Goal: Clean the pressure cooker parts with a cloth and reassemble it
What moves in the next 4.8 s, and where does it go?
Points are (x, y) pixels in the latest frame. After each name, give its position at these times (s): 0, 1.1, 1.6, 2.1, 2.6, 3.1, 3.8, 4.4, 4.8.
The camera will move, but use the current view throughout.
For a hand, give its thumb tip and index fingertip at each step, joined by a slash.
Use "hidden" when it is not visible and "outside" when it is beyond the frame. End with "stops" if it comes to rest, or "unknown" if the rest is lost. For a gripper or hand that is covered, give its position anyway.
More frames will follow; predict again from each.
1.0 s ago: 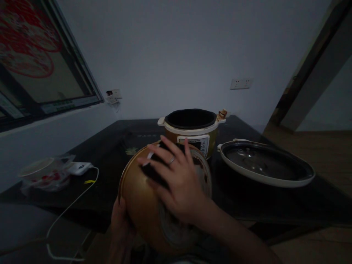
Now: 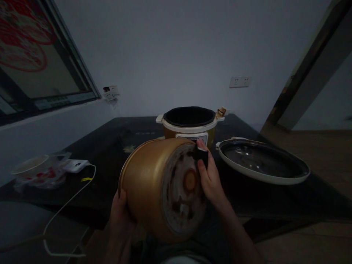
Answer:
gold inner pot: (162, 189) hidden hidden (114, 163) (125, 148) (120, 154) (124, 155) stops
black cloth with white edge: (202, 155) (176, 219) (199, 182) (204, 192) (144, 193) (143, 178) (146, 185) (147, 188) (169, 191)
right hand: (198, 160)/(198, 143) (164, 253)/(152, 249) (198, 193)/(196, 174) (214, 185)/(208, 180) (151, 196)/(145, 172) (144, 179)/(145, 165) (146, 175)/(145, 166) (148, 174)/(145, 168) (174, 174)/(171, 172)

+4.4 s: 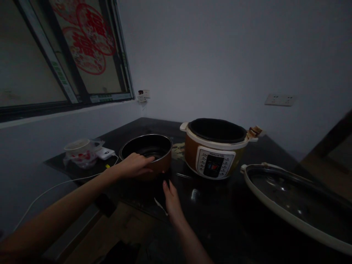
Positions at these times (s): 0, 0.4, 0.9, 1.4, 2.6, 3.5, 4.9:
black cloth with white edge: (161, 193) (182, 204) (205, 212) (199, 212) (205, 223) (206, 225) (178, 223)
round pressure cooker lid: (297, 203) (297, 203) (297, 203) (297, 203) (298, 204) (302, 239) (231, 215)
left hand: (151, 169)/(152, 164) (148, 168)/(151, 161) (182, 201)/(177, 185) (191, 206)/(191, 197) (202, 215)/(202, 211) (202, 216)/(201, 209) (183, 214)/(182, 206)
right hand: (165, 179)/(161, 172) (191, 188)/(187, 183) (213, 198)/(209, 188) (218, 204)/(217, 190) outside outside outside/(275, 241)

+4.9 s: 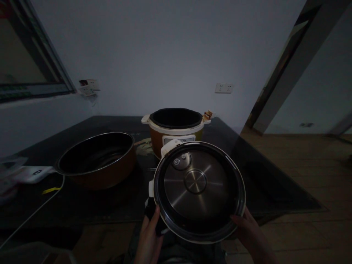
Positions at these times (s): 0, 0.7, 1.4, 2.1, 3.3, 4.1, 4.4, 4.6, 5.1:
black cloth with white edge: (153, 216) (153, 217) (155, 217) (179, 188) (192, 168) (216, 198) (194, 213) (183, 206) (206, 185)
left hand: (157, 206)/(156, 198) (158, 206)/(157, 198) (159, 206)/(159, 199) (181, 207)/(195, 182) (191, 178)/(203, 165) (224, 224)/(228, 198) outside/(207, 214) (187, 255)/(188, 202) (214, 217)/(215, 185)
right hand: (229, 212)/(227, 194) (229, 201)/(233, 191) (231, 195)/(233, 187) (230, 195)/(234, 185) (232, 195)/(233, 185) (236, 195)/(234, 185) stops

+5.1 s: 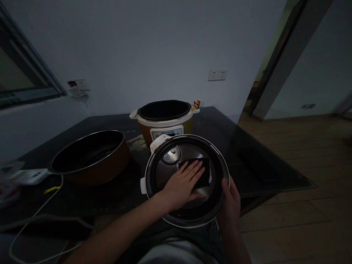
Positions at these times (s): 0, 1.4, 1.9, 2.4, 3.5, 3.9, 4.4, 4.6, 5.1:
black cloth with white edge: (196, 172) (186, 156) (203, 175) (190, 201) (191, 196) (193, 195) (167, 183) (168, 171) (171, 190)
left hand: (203, 201)/(204, 172) (199, 173)/(192, 151) (212, 194)/(215, 173) (199, 242)/(198, 203) (194, 242)/(195, 201) (204, 246)/(202, 200) (178, 220)/(169, 180) (178, 202)/(169, 169) (187, 231)/(176, 190)

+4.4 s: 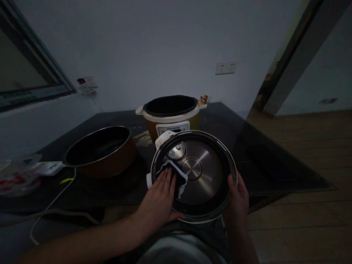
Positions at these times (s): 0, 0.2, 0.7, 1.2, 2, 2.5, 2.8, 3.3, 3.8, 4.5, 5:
black cloth with white edge: (173, 179) (175, 167) (177, 186) (208, 186) (176, 163) (183, 172) (182, 162) (185, 161) (192, 153) (208, 167) (225, 182)
left hand: (184, 216)/(175, 176) (184, 198)/(175, 165) (193, 226)/(182, 186) (231, 235)/(216, 188) (191, 187)/(180, 162) (193, 191)/(186, 166) (196, 180)/(184, 157) (197, 182)/(191, 159) (202, 167)/(195, 147) (200, 168)/(207, 162) (211, 186)/(224, 172)

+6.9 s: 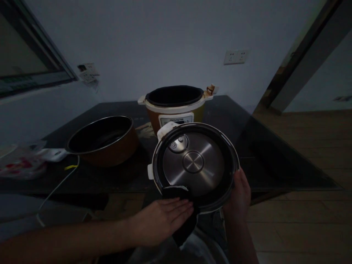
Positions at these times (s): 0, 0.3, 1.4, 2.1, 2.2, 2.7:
black cloth with white edge: (181, 216) (163, 197) (200, 213) (218, 205) (224, 198) (228, 162)
left hand: (179, 225)/(194, 212) (160, 206)/(174, 202) (191, 224)/(210, 205) (210, 218)/(225, 198) (222, 211)/(235, 191) (233, 164)/(239, 168)
right hand: (237, 170)/(233, 163) (237, 170)/(234, 163) (238, 169)/(232, 161) (244, 170)/(231, 161) (252, 173)/(232, 160) (248, 174)/(230, 162)

